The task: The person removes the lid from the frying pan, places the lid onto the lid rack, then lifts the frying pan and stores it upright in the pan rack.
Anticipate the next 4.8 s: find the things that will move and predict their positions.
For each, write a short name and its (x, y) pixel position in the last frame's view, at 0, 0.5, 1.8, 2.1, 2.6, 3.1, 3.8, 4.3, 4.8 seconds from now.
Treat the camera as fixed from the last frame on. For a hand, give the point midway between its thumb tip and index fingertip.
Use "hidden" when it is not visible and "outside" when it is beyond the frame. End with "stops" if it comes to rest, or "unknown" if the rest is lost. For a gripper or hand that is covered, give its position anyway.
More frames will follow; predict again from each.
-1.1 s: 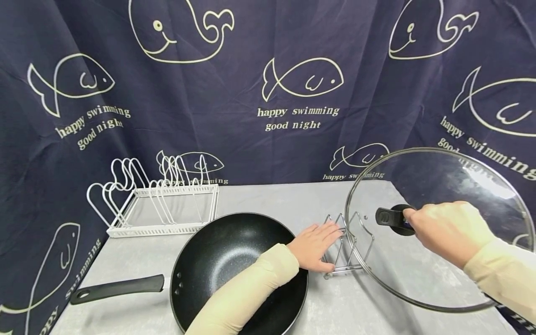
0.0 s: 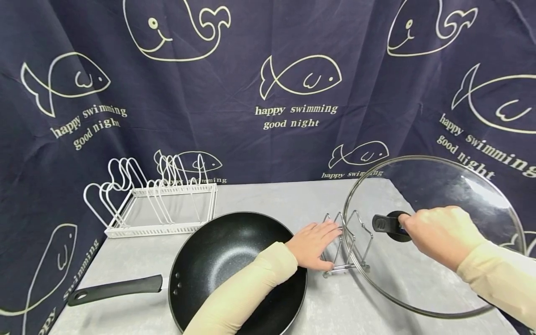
glass pan lid with black handle: (435, 236) (434, 241) (433, 243) (434, 242) (431, 241) (430, 239) (426, 234) (423, 232) (419, 227)
right hand: (424, 227) (425, 231) (419, 238) (419, 237) (415, 237) (415, 234) (412, 231) (410, 230) (405, 225)

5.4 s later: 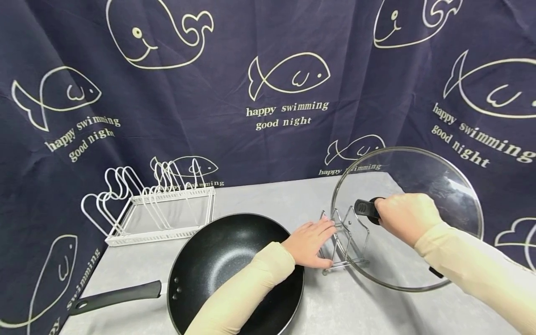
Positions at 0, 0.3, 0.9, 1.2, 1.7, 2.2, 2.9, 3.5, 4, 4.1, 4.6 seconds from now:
glass pan lid with black handle: (408, 219) (407, 218) (405, 217) (404, 217) (401, 215) (401, 216) (399, 214) stops
right hand: (393, 215) (392, 214) (389, 213) (388, 212) (387, 211) (388, 213) (384, 211) (379, 206) (376, 207) (376, 208) (371, 213)

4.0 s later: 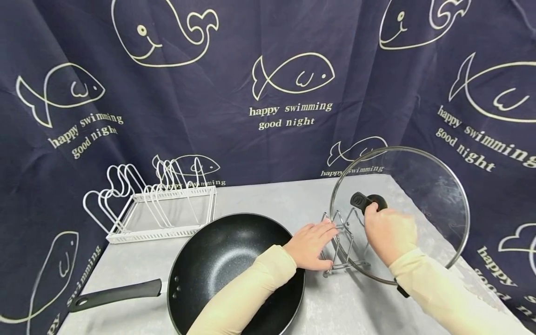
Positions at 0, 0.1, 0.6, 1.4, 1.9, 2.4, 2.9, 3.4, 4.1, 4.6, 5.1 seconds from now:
left hand: (340, 247) (340, 247) (340, 247) (317, 259) (283, 248) (250, 262) (201, 262) (167, 273) (160, 293) (164, 290) (166, 289)
right hand: (379, 209) (379, 211) (374, 215) (348, 232) (326, 257) (321, 279) (311, 293) (310, 296) (308, 296) (308, 285) (306, 302)

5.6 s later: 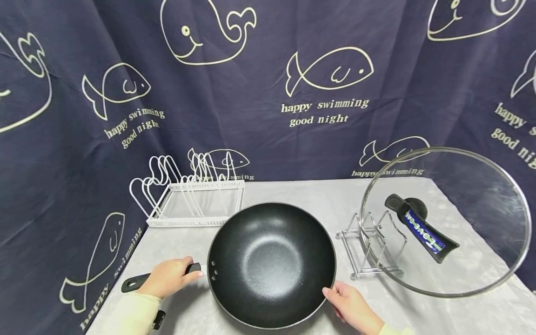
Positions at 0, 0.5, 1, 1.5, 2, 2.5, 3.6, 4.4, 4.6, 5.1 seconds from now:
black frying pan: (271, 265) (271, 263) (271, 263) (277, 254) (282, 246) (282, 240) (282, 237) (286, 231) stops
left hand: (199, 275) (186, 285) (184, 285) (192, 279) (201, 273) (206, 275) (190, 288) (201, 288) (204, 288) (207, 291)
right hand: (334, 299) (336, 275) (336, 270) (340, 264) (339, 271) (340, 259) (343, 253) stops

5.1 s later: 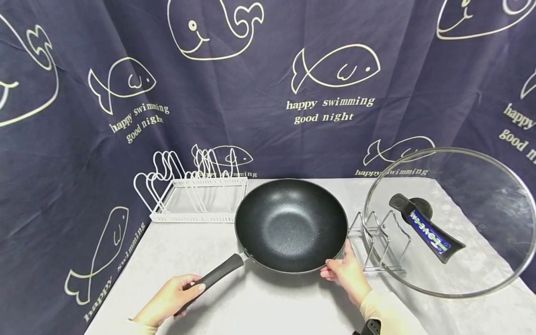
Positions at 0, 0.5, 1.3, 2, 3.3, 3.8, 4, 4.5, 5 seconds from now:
black frying pan: (291, 226) (291, 224) (292, 218) (291, 215) (292, 207) (291, 203) (292, 200) stops
left hand: (210, 287) (220, 293) (247, 295) (263, 295) (285, 279) (289, 271) (292, 266) (299, 262) (299, 261)
right hand: (344, 252) (343, 249) (340, 245) (341, 240) (336, 235) (332, 234) (325, 239) (311, 249) (303, 260)

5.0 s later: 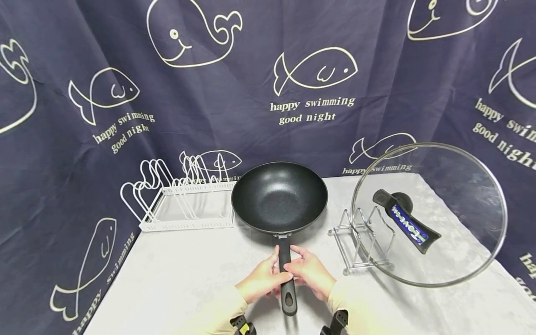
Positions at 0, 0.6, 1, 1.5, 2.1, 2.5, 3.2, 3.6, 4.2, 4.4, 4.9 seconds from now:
left hand: (289, 260) (271, 243) (285, 243) (296, 243) (297, 241) (298, 245) (298, 249) (298, 249) (296, 251) (298, 249) (296, 246)
right hand: (293, 259) (288, 267) (287, 273) (281, 285) (278, 290) (278, 292) (282, 294) (283, 296) (281, 297) (282, 295) (279, 293)

